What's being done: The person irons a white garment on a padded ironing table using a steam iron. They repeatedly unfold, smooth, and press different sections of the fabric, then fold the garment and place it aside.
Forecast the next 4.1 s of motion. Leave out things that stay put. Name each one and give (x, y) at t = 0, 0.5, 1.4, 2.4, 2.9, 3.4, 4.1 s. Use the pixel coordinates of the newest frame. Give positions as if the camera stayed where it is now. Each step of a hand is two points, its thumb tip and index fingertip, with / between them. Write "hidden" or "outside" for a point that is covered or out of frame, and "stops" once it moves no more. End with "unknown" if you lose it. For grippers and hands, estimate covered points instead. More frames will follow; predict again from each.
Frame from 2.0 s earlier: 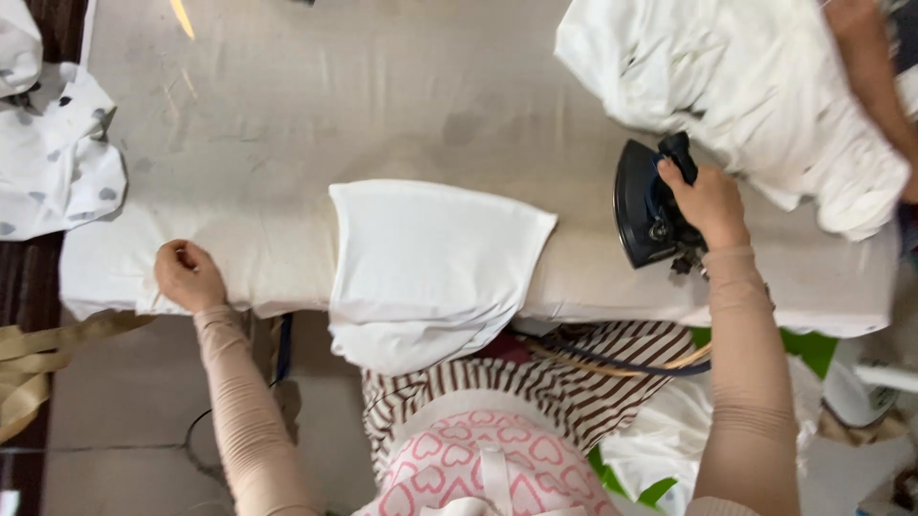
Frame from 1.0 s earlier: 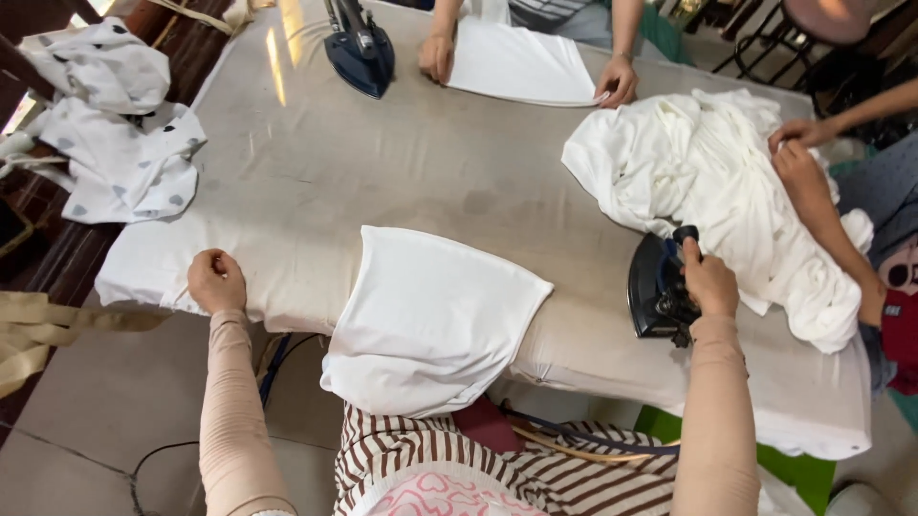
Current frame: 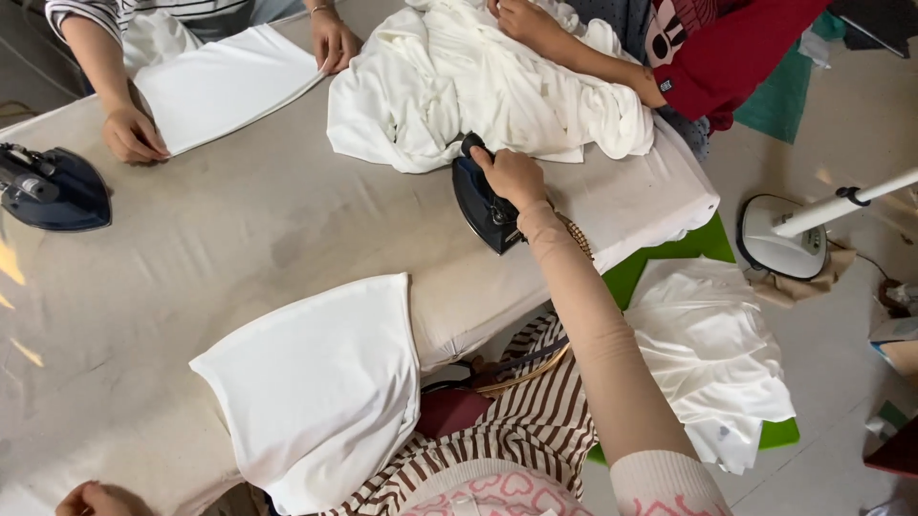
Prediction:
black steam iron: (488, 196) (482, 191) (466, 205) stops
white long-sleeved top: (318, 387) (318, 387) (319, 384) (178, 416) (286, 376) (299, 362) (247, 392)
left hand: (86, 475)/(87, 477) (210, 385)/(186, 382) (225, 389)/(220, 387) (59, 431)/(48, 469) unknown
right hand: (474, 143)/(497, 174) (470, 143)/(494, 165) (379, 299)/(384, 289) (324, 436)/(317, 419) (437, 279)/(438, 258) (330, 367)/(343, 359) (360, 361)/(359, 349)

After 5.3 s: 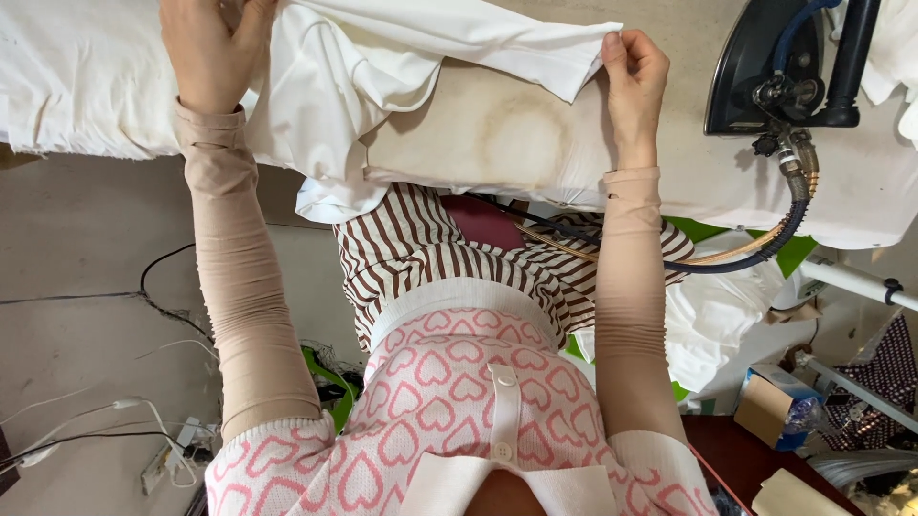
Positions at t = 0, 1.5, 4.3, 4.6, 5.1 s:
white long-sleeved top: (366, 79) (463, 104) (815, 455) (701, 326) (725, 340)
right hand: (610, 33)/(603, 55) (647, 53)/(639, 45) (791, 480)/(851, 494) (579, 316)/(592, 303) (820, 253)/(832, 239)

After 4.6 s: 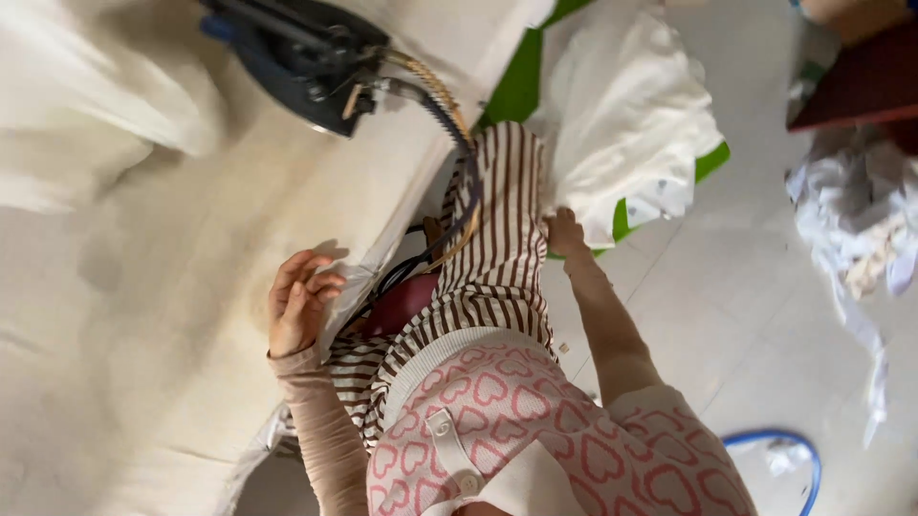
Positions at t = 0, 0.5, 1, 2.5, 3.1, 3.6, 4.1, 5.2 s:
white long-sleeved top: (628, 115) (573, 178) stops
white long-sleeved top: (93, 100) (93, 100) (116, 198) (209, 347) (178, 371) outside outside (278, 369)
left hand: (298, 281)/(310, 250) (300, 288)/(311, 257) (273, 302)/(268, 287) outside (252, 409)/(234, 410) outside unknown
right hand: (552, 234)/(548, 213) (439, 136)/(425, 124) (182, 215)/(163, 200) (211, 191)/(200, 186) (298, 332)/(284, 327) outside/(334, 511) outside (222, 275)/(238, 262)

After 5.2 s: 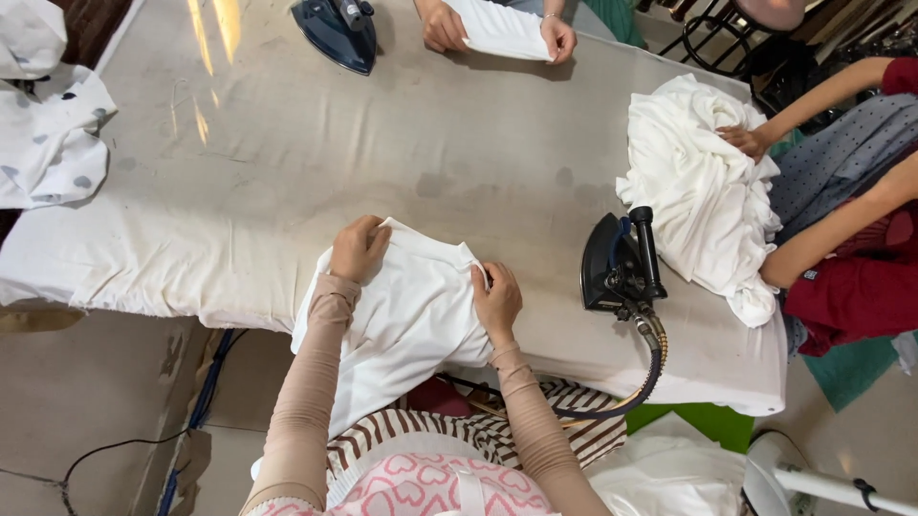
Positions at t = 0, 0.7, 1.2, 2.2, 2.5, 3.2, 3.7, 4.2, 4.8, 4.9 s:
white long-sleeved top: (394, 322) (399, 317) (401, 317) (404, 350) (469, 382) (420, 398) (530, 405) (450, 410) (419, 317) (419, 319)
left hand: (388, 229)/(385, 226) (387, 227)/(384, 226) (396, 239)/(404, 217) (420, 305)/(423, 296) (483, 356)/(493, 335) (280, 394)/(302, 395) (391, 375)/(387, 403) (376, 384)/(332, 364) (413, 235)/(399, 226) (415, 237)/(402, 227)
right hand: (475, 265)/(479, 271) (477, 268)/(480, 262) (457, 265)/(461, 252) (505, 333)/(500, 329) (632, 442)/(624, 428) (564, 444)/(577, 400) (686, 428)/(688, 406) (588, 380)/(613, 387) (495, 249)/(496, 236) (490, 249)/(490, 238)

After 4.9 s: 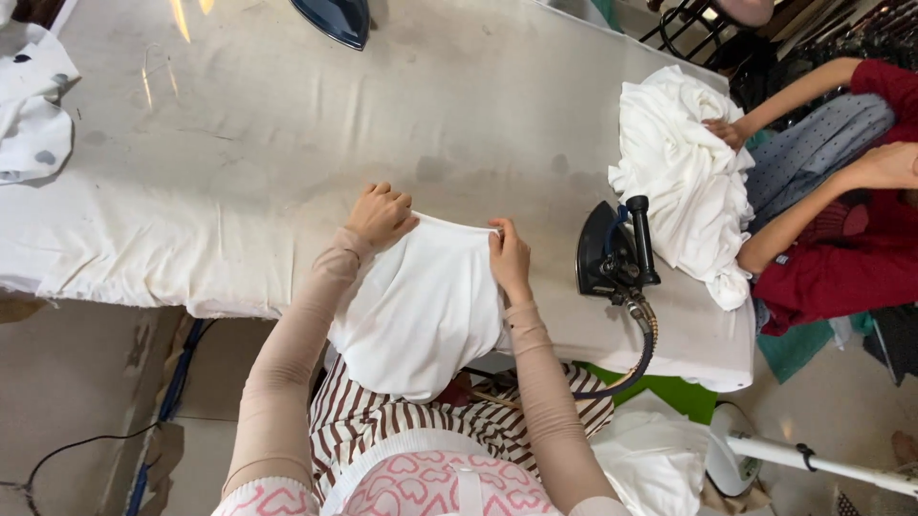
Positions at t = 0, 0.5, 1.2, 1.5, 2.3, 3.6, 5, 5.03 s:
white long-sleeved top: (420, 304) (423, 301) (442, 292) (468, 311) (429, 300) (420, 297) stops
left hand: (415, 221)/(402, 210) (399, 222)/(384, 216) (398, 220)/(396, 218) (384, 253)/(391, 247) (389, 213)/(390, 206) (435, 234)/(423, 206) (305, 175)/(316, 159) (308, 175)/(319, 159)
right hand: (493, 234)/(492, 222) (482, 242)/(494, 227) (530, 248)/(532, 250) (571, 298)/(578, 297) (508, 253)/(513, 253) (478, 263)/(483, 234) (560, 238)/(557, 219) (559, 238)/(556, 219)

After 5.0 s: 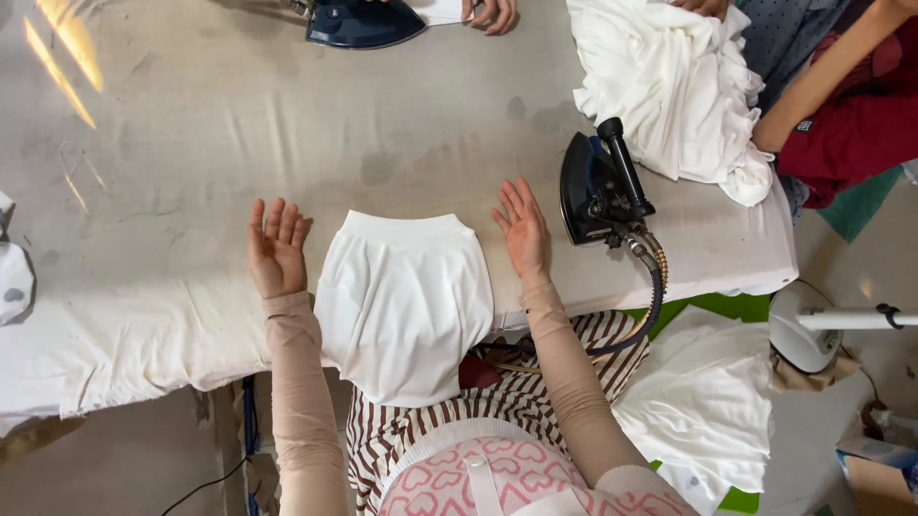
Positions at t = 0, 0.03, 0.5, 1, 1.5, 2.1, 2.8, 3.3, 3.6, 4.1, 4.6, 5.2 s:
black steam iron: (600, 186) (600, 186) (600, 186) (600, 186) (600, 186) (598, 185) (565, 218) (530, 223) (427, 220) (386, 224) (397, 199) (450, 231)
left hand: (245, 225)/(254, 202) (249, 224)/(256, 202) (258, 224)/(261, 204) (388, 247)/(384, 218) (391, 257)/(386, 223) (224, 262)/(184, 247) (218, 264)/(190, 249) (217, 260)/(200, 245) (215, 261)/(202, 246) (191, 258)/(199, 250) (186, 265)/(205, 255) (181, 260)/(198, 253)
right hand: (529, 198)/(523, 177) (527, 199)/(522, 177) (495, 211)/(490, 192) (425, 258)/(421, 232) (435, 265)/(431, 231) (600, 134)/(626, 136) (566, 186)/(586, 197) (528, 203)/(547, 205) (422, 222)/(451, 203) (364, 222)/(401, 205) (381, 185)/(403, 166) (435, 224)/(477, 222)

